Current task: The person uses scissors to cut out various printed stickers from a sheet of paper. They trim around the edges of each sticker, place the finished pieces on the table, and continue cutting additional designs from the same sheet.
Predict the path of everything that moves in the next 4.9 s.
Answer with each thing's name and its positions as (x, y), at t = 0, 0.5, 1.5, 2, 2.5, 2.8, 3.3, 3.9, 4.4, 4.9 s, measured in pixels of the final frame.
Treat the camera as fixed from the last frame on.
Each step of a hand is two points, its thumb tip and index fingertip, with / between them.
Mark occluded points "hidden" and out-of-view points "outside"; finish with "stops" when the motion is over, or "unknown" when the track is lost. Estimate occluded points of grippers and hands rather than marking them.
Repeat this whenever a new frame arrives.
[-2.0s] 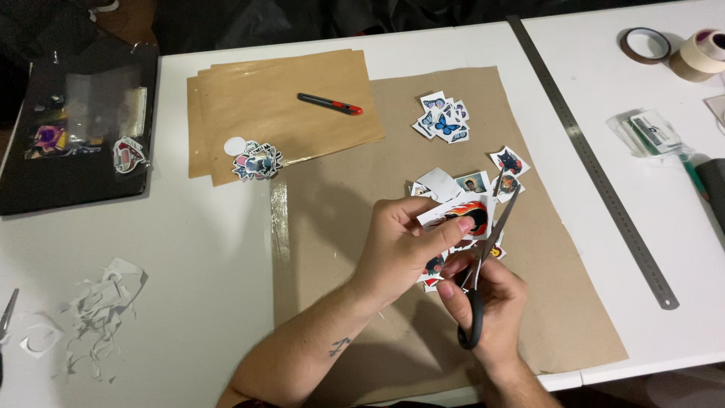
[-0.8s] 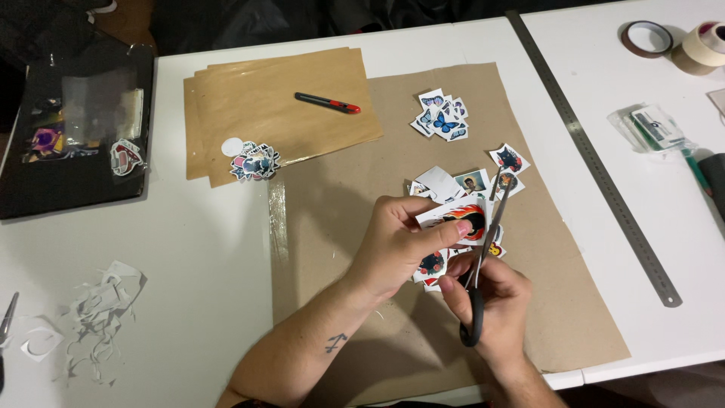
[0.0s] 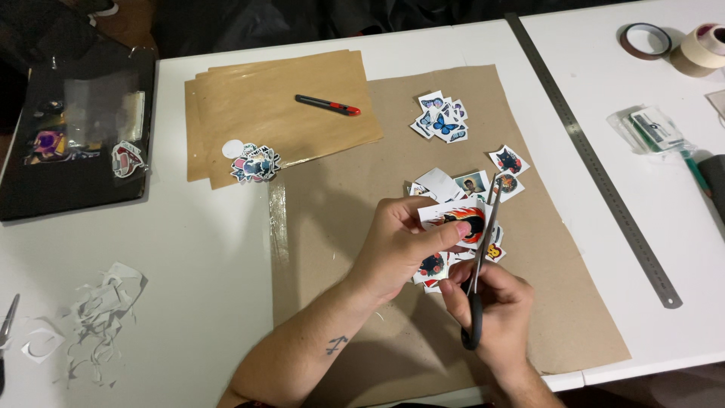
black cat in flames sticker: (460, 223) (462, 224) (471, 238) (470, 234) (466, 229) (462, 225) (470, 221) stops
left hand: (467, 227)/(466, 221) (467, 227)/(466, 220) (478, 240)/(480, 234) (476, 236)/(471, 235) (469, 227)/(424, 243) (466, 220)/(417, 240) (472, 223)/(469, 232) (477, 229)/(435, 253) (474, 225)/(440, 249) (473, 224)/(428, 249)
right hand: (443, 284)/(454, 284) (445, 283)/(454, 284) (453, 280)/(463, 283) (458, 280)/(466, 283) (455, 283)/(463, 288) (452, 286)/(459, 289) (450, 284)/(457, 289) (455, 281)/(462, 287) (453, 285)/(459, 290) (451, 286)/(459, 292)

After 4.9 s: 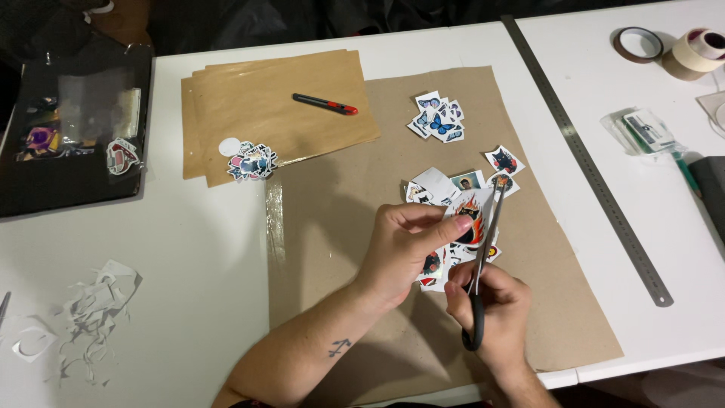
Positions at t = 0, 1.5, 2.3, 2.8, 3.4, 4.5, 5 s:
black-handled scissors: (480, 263) (491, 264) (496, 262) (498, 264) (495, 268) (500, 265) (501, 265)
black cat in flames sticker: (469, 222) (478, 239) (481, 245) (480, 246) (469, 238) (476, 252) (479, 257)
left hand: (469, 222)/(425, 246) (481, 237)/(478, 241) (483, 244)/(484, 238) (480, 244)/(479, 234) (471, 229)/(472, 220) (479, 246)/(478, 237) (481, 251)/(478, 242)
right hand: (447, 284)/(455, 289) (455, 282)/(465, 286) (460, 279)/(466, 287) (466, 284)/(471, 289) (464, 293)/(471, 300) (466, 287)/(472, 292) (465, 286)/(468, 281)

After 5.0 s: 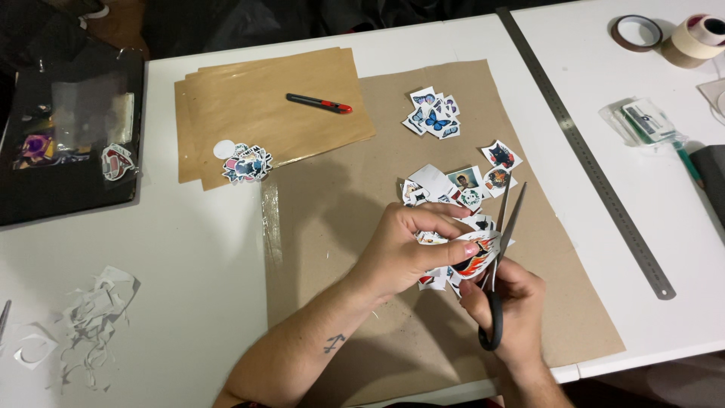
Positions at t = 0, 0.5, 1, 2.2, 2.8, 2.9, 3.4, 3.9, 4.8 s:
black-handled scissors: (496, 262) (495, 264) (483, 270) (484, 267) (485, 271) stops
black cat in flames sticker: (472, 254) (466, 246) (453, 225) (459, 220) (465, 230) (464, 230) (465, 236) (464, 236) (468, 248)
left hand: (474, 248)/(472, 239) (468, 243)/(473, 228) (460, 220)/(457, 210) (462, 228)/(460, 220) (464, 231)/(465, 226) (465, 231)/(466, 224) (467, 238)/(466, 232) (465, 235)/(463, 231) (470, 248)/(471, 242)
right hand: (461, 283)/(464, 278) (464, 286)/(472, 293) (454, 292)/(462, 301) stops

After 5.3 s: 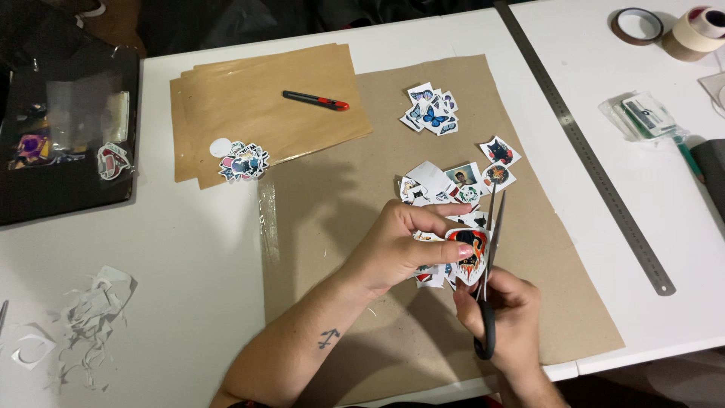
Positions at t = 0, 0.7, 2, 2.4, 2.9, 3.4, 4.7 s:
black cat in flames sticker: (467, 252) (466, 250) (452, 231) (442, 194) (366, 153) (246, 153) (251, 175)
left hand: (469, 253)/(470, 244) (466, 251)/(467, 240) (455, 227)/(456, 217) (436, 198)/(435, 181) (352, 160)/(348, 155) (242, 153)/(221, 139) (387, 365)/(398, 299)
right hand: (457, 294)/(466, 300) (461, 292)/(472, 299) (452, 298)/(462, 306) (452, 294)/(459, 301) (464, 280)/(468, 285) (469, 273)/(474, 273) (470, 275)/(474, 278)

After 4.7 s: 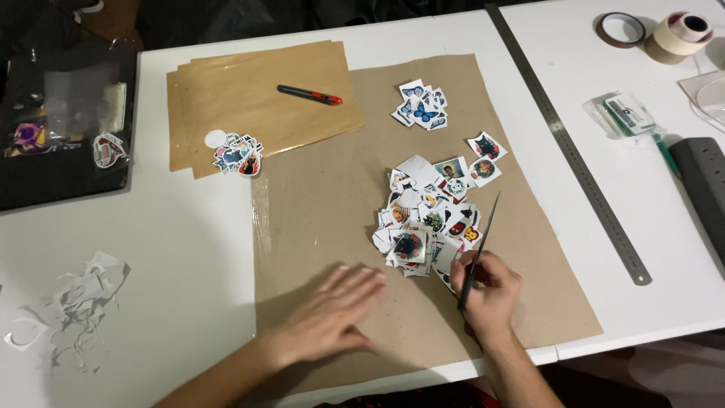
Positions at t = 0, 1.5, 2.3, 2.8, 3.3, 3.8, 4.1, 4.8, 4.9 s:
black-handled scissors: (477, 256) (443, 229) (472, 221) (467, 220) (473, 225) stops
black cat with red flowers sticker: (409, 246) (401, 229) (422, 221) stops
long white paper trimming: hidden hidden (314, 241) (159, 278) outside stops
small white paper scrap: hidden hidden hidden hidden hidden (313, 250) (264, 252) stops
left hand: (375, 350)/(387, 286) (394, 247)/(393, 226) (280, 224)/(276, 213) unknown
right hand: (456, 263)/(460, 266) (417, 237)/(432, 231) (440, 229)/(456, 224) stops

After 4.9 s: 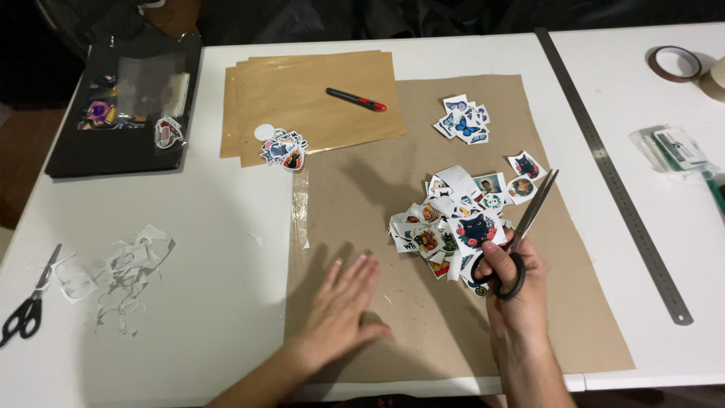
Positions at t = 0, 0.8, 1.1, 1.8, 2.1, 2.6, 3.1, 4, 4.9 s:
black-handled scissors: (514, 240) (505, 237) (497, 232) (508, 233) (510, 233) (507, 232) (509, 215) (511, 218) (476, 254)
black cat with red flowers sticker: (475, 230) (462, 230) (456, 225) (466, 224) (467, 224) (464, 224) (463, 193) (449, 207) (444, 217)
left hand: (392, 331)/(377, 264) (316, 269)/(272, 231) (303, 255)/(301, 238) (306, 252)/(306, 249) (305, 251)/(305, 247) (301, 224)/(305, 224) (493, 206)/(486, 208) (465, 215)/(457, 220) (461, 209)/(429, 232)
right hand: (486, 245)/(502, 243) (475, 242)/(492, 241) (469, 241)/(484, 237) (476, 236)/(491, 235) (479, 235)/(492, 235) (476, 234)/(489, 233) (471, 220)/(486, 218) (465, 231)/(495, 217) (442, 277)/(452, 277)

